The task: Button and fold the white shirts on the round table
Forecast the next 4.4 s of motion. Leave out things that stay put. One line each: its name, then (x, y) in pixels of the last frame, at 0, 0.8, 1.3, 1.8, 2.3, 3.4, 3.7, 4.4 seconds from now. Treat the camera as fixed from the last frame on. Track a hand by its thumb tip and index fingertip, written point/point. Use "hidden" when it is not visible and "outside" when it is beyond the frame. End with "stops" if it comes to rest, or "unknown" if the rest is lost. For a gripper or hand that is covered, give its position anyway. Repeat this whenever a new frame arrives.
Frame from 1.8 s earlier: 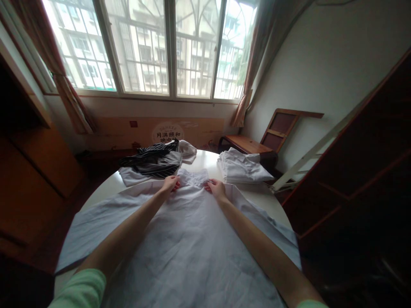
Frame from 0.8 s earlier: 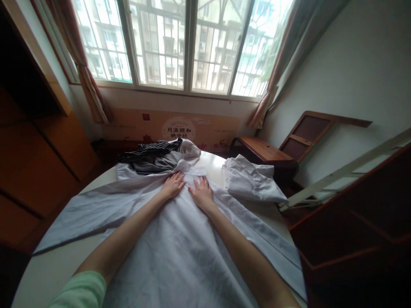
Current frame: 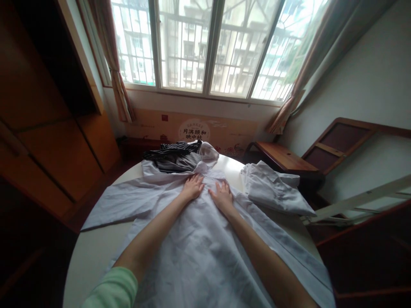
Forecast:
left hand: (204, 186)/(203, 178) (200, 186)/(198, 178) (200, 186)/(199, 178) (200, 187)/(199, 179) (201, 187)/(199, 179) (200, 187)/(199, 180) (200, 187)/(199, 180) (177, 181)/(180, 176)
right hand: (210, 190)/(217, 183) (213, 189)/(216, 183) (213, 189)/(216, 183) (211, 189)/(215, 183) (212, 189)/(215, 183) (211, 189)/(215, 183) (211, 189)/(215, 184) (224, 195)/(224, 190)

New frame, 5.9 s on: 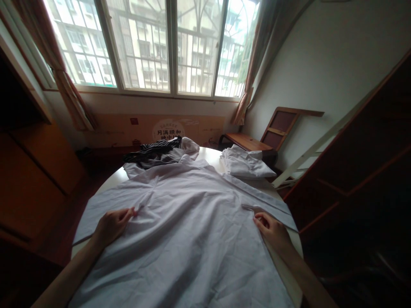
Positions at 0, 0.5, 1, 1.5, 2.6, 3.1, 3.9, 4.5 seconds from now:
left hand: (134, 210)/(135, 216) (133, 211)/(135, 215) (133, 211)/(136, 206) stops

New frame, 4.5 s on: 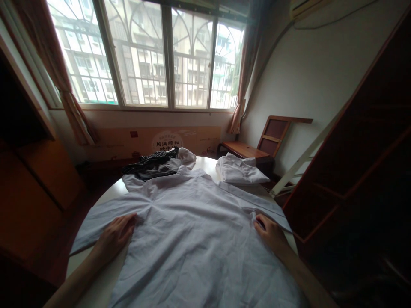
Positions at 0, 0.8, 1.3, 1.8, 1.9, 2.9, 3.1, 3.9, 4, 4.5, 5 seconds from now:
white long-sleeved shirt: (195, 237) (194, 234) (195, 237) (195, 237) (196, 237) (196, 236) (193, 235) (197, 236) (198, 237) (197, 245) (193, 245)
left hand: (132, 226)/(135, 216) (132, 226)/(136, 217) (132, 226)/(136, 214) (132, 224)/(133, 208) (133, 223)/(131, 207) (113, 197)/(98, 186) (150, 203)/(158, 195) (143, 214)/(139, 218) (140, 214)/(137, 217) (137, 216)/(136, 215) (138, 213)/(137, 212)
right hand: (255, 223)/(255, 224) (256, 222)/(255, 224) (255, 222)/(255, 224) (256, 222)/(256, 224) (257, 222)/(257, 222) (249, 208)/(247, 203) (233, 216)/(231, 215) (257, 192)/(255, 191) (272, 192)/(266, 193) (283, 258)/(269, 245) (254, 244)/(258, 246)

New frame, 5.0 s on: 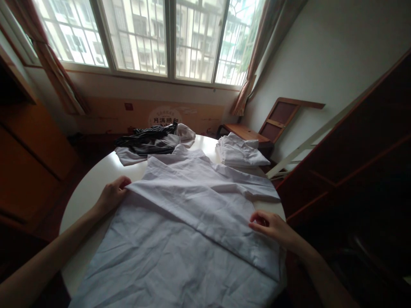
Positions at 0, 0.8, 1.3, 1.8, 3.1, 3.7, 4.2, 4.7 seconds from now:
white long-sleeved shirt: (187, 221) (190, 222) (192, 224) (189, 223) (187, 215) (184, 209) stops
left hand: (130, 188)/(130, 186) (127, 190)/(127, 190) (128, 191)/(129, 191) (129, 190)/(131, 183) (124, 192)/(127, 191) (151, 155)/(152, 158) (156, 153)/(149, 158) (152, 158)/(151, 158)
right hand: (249, 223)/(252, 225) (260, 240)/(261, 243) (265, 246)/(265, 247) (250, 209)/(251, 204) (214, 174)/(215, 168) (189, 188)/(196, 189) (196, 196)/(199, 194) (243, 234)/(244, 235)

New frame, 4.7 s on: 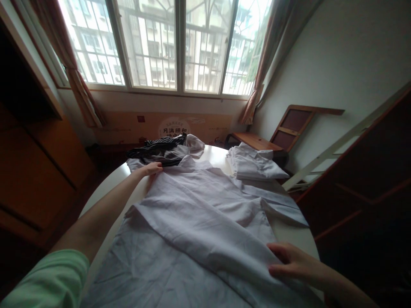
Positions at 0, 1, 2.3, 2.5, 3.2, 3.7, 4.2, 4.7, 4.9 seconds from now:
white long-sleeved shirt: (196, 229) (197, 235) (204, 241) (203, 241) (204, 241) (201, 238) (202, 236) (206, 237) (206, 240)
left hand: (161, 171)/(161, 171) (163, 168)/(161, 169) (139, 212)/(144, 203) (133, 209)/(130, 211) (145, 203)/(148, 198) (156, 210)/(158, 195) (158, 205)/(160, 194) (206, 227)/(202, 207) (233, 270)/(228, 232)
right hand: (270, 273)/(270, 271) (298, 302)/outside (299, 300)/outside (300, 302)/outside (310, 307)/outside unknown

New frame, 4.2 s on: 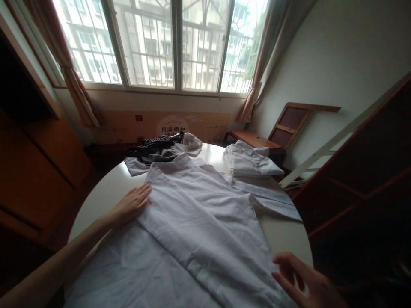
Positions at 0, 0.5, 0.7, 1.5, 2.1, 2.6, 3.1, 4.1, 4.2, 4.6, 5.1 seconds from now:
white long-sleeved shirt: (194, 228) (195, 228) (195, 231) (191, 238) (189, 239) (188, 235) (187, 234) (188, 236) stops
left hand: (151, 199)/(154, 189) (196, 219)/(194, 201) (218, 257)/(217, 223) (161, 185)/(158, 176) (155, 178)/(152, 170) (157, 179)/(158, 172) (157, 180)/(158, 172) (143, 244)/(143, 236) (140, 249)/(138, 241) (148, 265)/(163, 226) (142, 245)/(147, 244)
right hand: (268, 268)/(265, 262) (218, 224)/(208, 214) (217, 213)/(207, 206) (201, 261)/(200, 227) (238, 298)/(234, 254) (274, 226)/(266, 218) (295, 188)/(298, 181) (251, 203)/(247, 202) (253, 201)/(252, 201) (247, 204)/(241, 204) (253, 183)/(251, 184)

